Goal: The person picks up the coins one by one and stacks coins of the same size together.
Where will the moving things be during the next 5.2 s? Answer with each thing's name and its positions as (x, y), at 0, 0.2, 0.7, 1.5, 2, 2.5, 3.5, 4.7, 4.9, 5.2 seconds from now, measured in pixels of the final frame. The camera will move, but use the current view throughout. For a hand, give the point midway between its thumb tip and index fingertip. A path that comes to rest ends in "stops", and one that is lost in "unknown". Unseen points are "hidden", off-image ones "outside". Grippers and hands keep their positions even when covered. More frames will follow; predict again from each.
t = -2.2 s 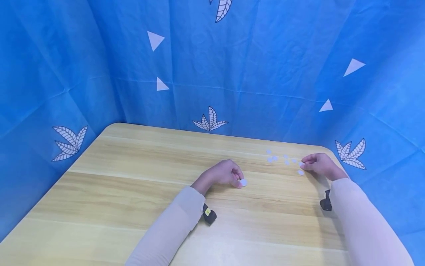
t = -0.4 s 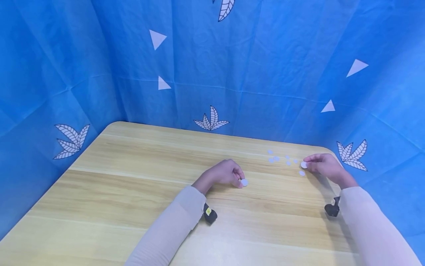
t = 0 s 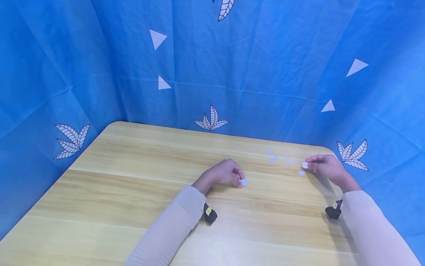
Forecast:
large silver coin: (305, 165) (305, 166) (301, 166) (285, 168) (276, 171) (268, 175) (250, 175) (247, 181) stops
right hand: (305, 164) (306, 165) (301, 166) (285, 166) (276, 170) (267, 174) (249, 174) (247, 181) stops

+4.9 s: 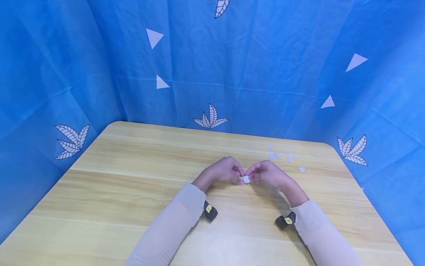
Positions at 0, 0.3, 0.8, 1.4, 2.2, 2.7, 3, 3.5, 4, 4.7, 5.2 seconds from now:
right hand: (246, 179) (247, 178) (247, 177) (246, 176) (247, 175) (251, 172) (262, 164) (275, 152) (276, 153) (274, 155) (275, 156)

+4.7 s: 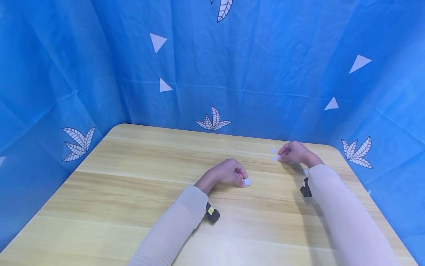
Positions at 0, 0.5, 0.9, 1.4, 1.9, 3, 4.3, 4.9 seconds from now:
large silver coin: (279, 157) (280, 157) (282, 157) (284, 158) (283, 158) (273, 166) (258, 176) (252, 180)
right hand: (277, 157) (278, 158) (280, 159) (283, 157) (283, 157) (272, 165) (257, 175) (252, 179)

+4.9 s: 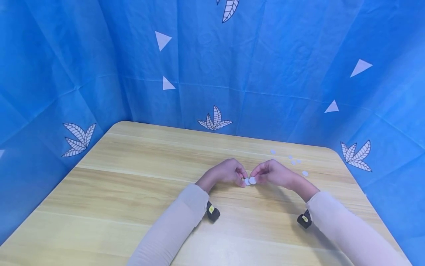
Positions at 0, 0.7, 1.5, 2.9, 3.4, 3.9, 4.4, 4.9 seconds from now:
right hand: (252, 179) (250, 182) (250, 181) (250, 183) (250, 182) (257, 176) (267, 160) (272, 150)

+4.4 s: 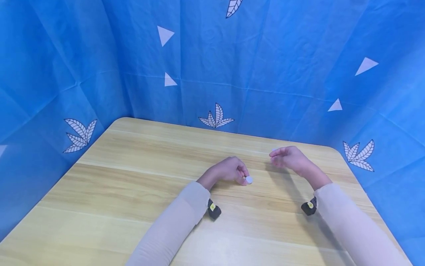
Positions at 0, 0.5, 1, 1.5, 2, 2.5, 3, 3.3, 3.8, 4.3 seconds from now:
small silver coin: (275, 150) (275, 150) (275, 150) (275, 150) (276, 150) (274, 149) (276, 150) (277, 150) (282, 152) (285, 159)
right hand: (269, 159) (274, 149) (276, 149) (273, 150) (273, 151) (273, 150) (274, 150) (277, 149) (281, 151) (285, 158)

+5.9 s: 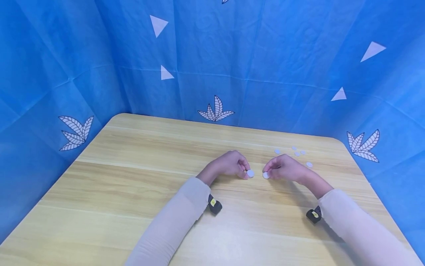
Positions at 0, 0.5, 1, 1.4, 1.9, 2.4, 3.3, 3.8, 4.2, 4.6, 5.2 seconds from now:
right hand: (263, 174) (263, 174) (264, 175) (266, 173) (273, 162) (294, 153) (311, 157) (309, 161) (306, 165) (306, 167) (305, 170)

